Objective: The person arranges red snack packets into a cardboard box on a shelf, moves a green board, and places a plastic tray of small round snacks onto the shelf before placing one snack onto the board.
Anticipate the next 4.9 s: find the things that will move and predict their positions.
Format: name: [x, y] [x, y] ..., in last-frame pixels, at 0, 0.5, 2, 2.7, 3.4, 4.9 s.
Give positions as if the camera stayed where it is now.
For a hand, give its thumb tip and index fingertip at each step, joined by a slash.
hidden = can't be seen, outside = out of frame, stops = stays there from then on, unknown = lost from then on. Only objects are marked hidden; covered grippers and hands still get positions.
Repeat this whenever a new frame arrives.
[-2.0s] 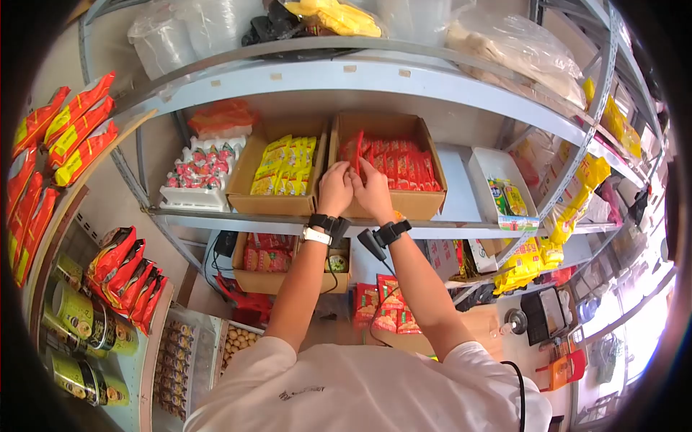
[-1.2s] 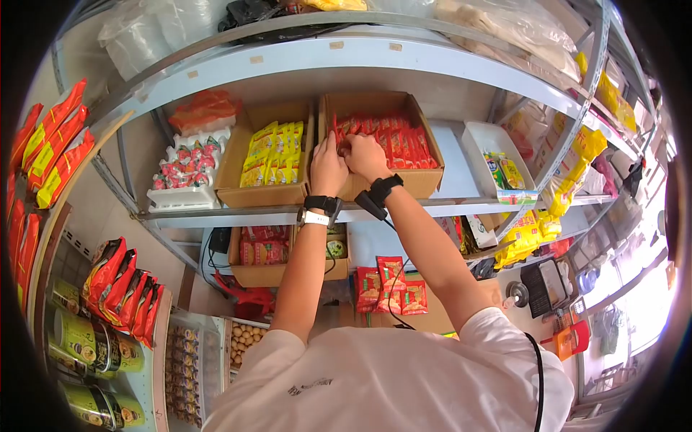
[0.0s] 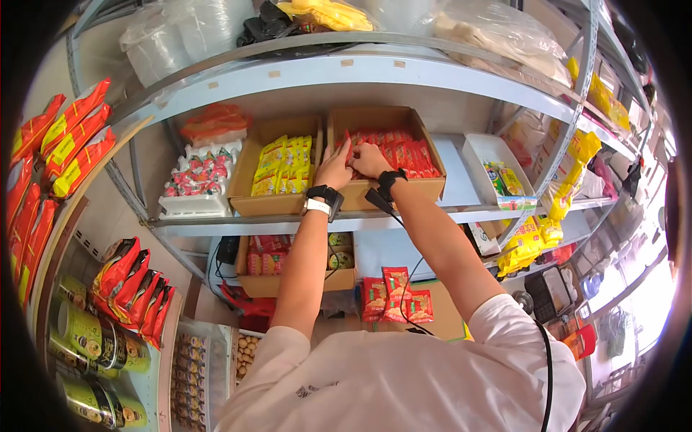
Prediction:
red snack packet: [348, 146] [340, 152] [343, 159] stops
red snack packet: [419, 307] [419, 307] [419, 307] [419, 307] [419, 307] [418, 337]
left hand: [347, 168]/[348, 138] [356, 171]/[351, 156] [354, 193]/[351, 176] [363, 192]/[358, 175] [375, 195]/[372, 176] [408, 336]/[406, 327]
right hand: [351, 161]/[354, 158] [361, 157]/[361, 153] [357, 165]/[360, 161] [367, 194]/[368, 171] [393, 257]/[394, 249] [423, 349]/[420, 348]

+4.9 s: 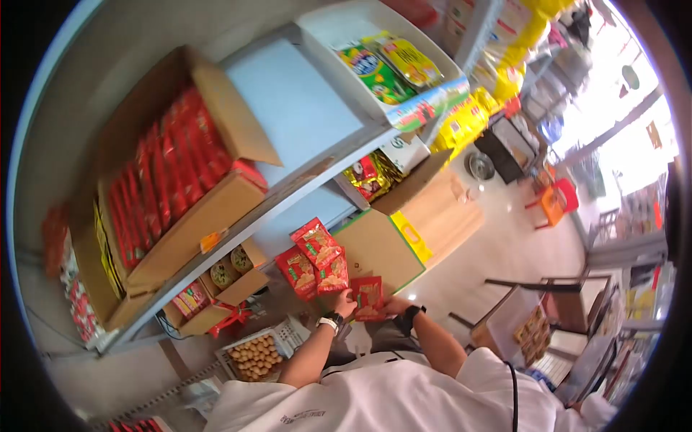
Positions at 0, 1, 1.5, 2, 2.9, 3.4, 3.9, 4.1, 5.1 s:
red snack packet: [368, 298] [218, 287] [97, 129] [163, 88] [174, 112] [170, 106] [171, 111] [175, 110] [180, 109]
left hand: [357, 303]/[351, 289] [204, 315]/[198, 291] [88, 177]/[89, 176] [151, 114]/[154, 108] [160, 119]/[165, 128] [159, 123]/[166, 125] [159, 119]/[165, 122] [161, 120]/[168, 123] [92, 255]/[99, 203]
right hand: [379, 313]/[376, 310] [257, 318]/[252, 309] [108, 130]/[108, 109] [183, 76]/[180, 65] [177, 115]/[180, 106] [167, 110]/[168, 96] [154, 107]/[160, 99] [161, 105]/[166, 98] [267, 169]/[254, 151]

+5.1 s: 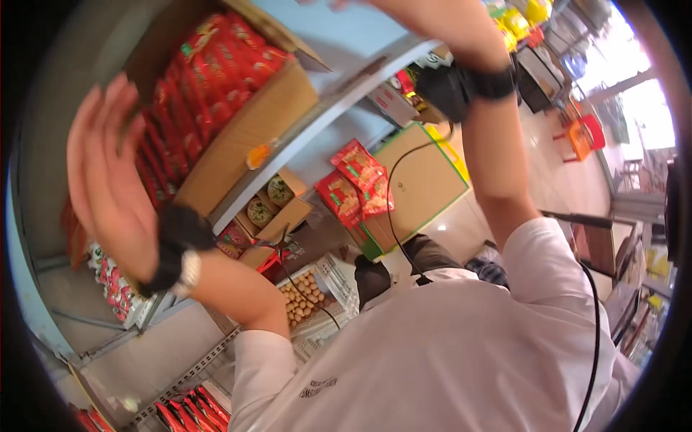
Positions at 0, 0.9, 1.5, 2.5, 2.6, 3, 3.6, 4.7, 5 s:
red snack packet: [358, 164] [360, 162] [370, 195] [150, 35] [155, 31] [175, 26] [180, 37] [179, 34] [175, 33]
left hand: [110, 174]/[122, 110] [363, 178]/[361, 181] [366, 213]/[362, 201] [141, 57]/[141, 46] [145, 55]/[140, 48] [165, 37]/[164, 27] [171, 41]/[175, 47] [175, 42]/[178, 50] [179, 37]/[181, 46]
right hand: [373, 13]/[344, 7] [371, 183]/[373, 169] [399, 209]/[396, 214] [203, 7]/outside [199, 11]/outside [185, 36]/[179, 15] [192, 40]/[202, 29] [192, 42]/[201, 30] [189, 37]/[194, 21]

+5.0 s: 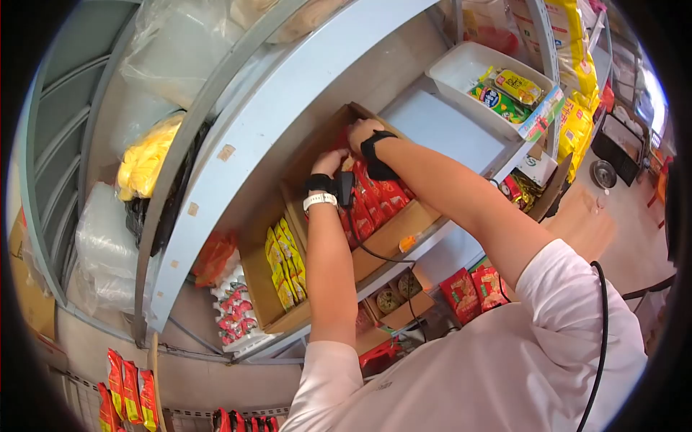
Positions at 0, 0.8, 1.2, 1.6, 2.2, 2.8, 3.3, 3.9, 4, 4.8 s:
red snack packet: [490, 287] [490, 287] [490, 287] [490, 287] [490, 287] [490, 287] [490, 287] [489, 296] [493, 300] [487, 233]
left hand: [348, 148]/[347, 154] [354, 151]/[351, 158] [357, 148]/[354, 156] [356, 144]/[357, 150] [361, 143]/[358, 151] [321, 127]/[320, 122] [489, 278]/[491, 277] [496, 307]/[494, 309] [500, 310]/[499, 312] [467, 276]/[465, 265]
right hand: [354, 149]/[355, 137] [356, 131]/[355, 123] [358, 124]/[356, 116] [356, 122]/[348, 119] [363, 120]/[357, 116] [490, 140]/[488, 131] [527, 286]/[527, 285] [508, 297]/[508, 299] [510, 302]/[510, 304] [497, 258]/[488, 243]

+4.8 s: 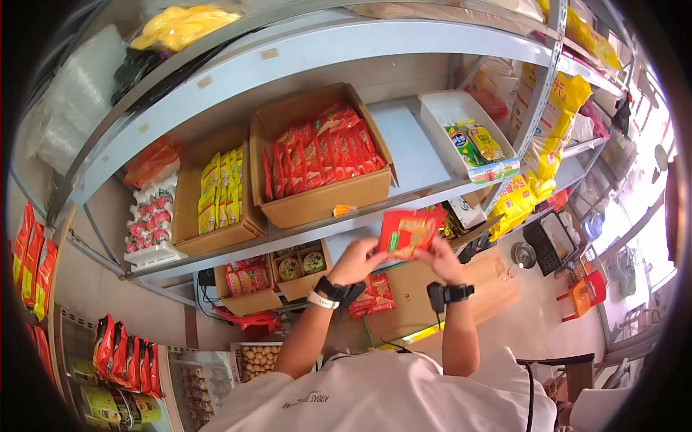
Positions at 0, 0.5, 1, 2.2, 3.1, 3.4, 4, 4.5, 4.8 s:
red snack packet: [410, 234] [347, 103] [331, 121] [341, 111] [335, 105] [336, 104] [338, 106] stops
left hand: [385, 256]/[386, 248] [324, 115]/[313, 98] [323, 128]/[320, 126] [324, 126]/[320, 120] [325, 118]/[321, 115] [329, 117]/[326, 113] [340, 117]/[333, 103] [344, 118]/[334, 103] [337, 123]/[332, 111]
right hand: [414, 252]/[411, 238] [361, 110]/[371, 91] [327, 123]/[328, 114] [349, 112]/[353, 102] [338, 103]/[341, 99] [336, 99]/[343, 95] [340, 95]/[340, 89] [343, 96]/[342, 89] [348, 95]/[346, 90]

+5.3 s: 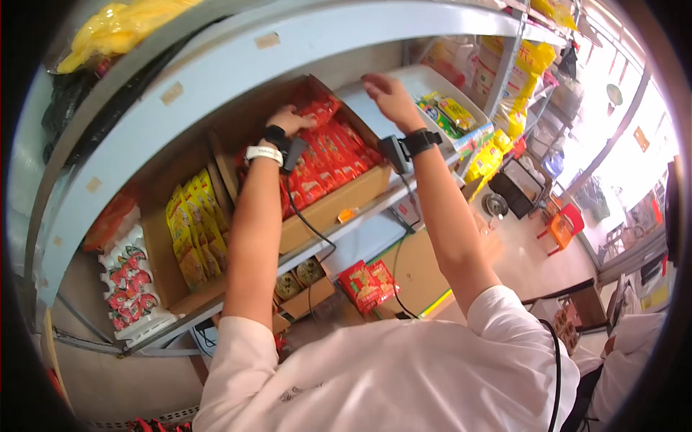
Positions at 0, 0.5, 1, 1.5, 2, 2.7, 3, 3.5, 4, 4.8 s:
red snack packet: [362, 287] [362, 287] [375, 295] [360, 297] [377, 311] [395, 254] [368, 193] [286, 103] [294, 113] [306, 114]
left hand: [313, 122]/[293, 106] [368, 214]/[366, 170] [362, 291]/[359, 291] [357, 294]/[352, 294] [380, 316]/[379, 312] [394, 268]/[394, 262] [363, 221]/[354, 204] [283, 119]/[262, 109] [271, 116]/[268, 124] [298, 129]/[285, 125]
right hand: [366, 87]/[366, 80] [455, 222]/[450, 220] [403, 293]/[402, 292] [376, 287]/[379, 282] [396, 310]/[393, 306] [419, 261]/[411, 247] [403, 212]/[406, 181] [301, 111]/[291, 95] [296, 115]/[284, 107] [308, 104]/[306, 99]

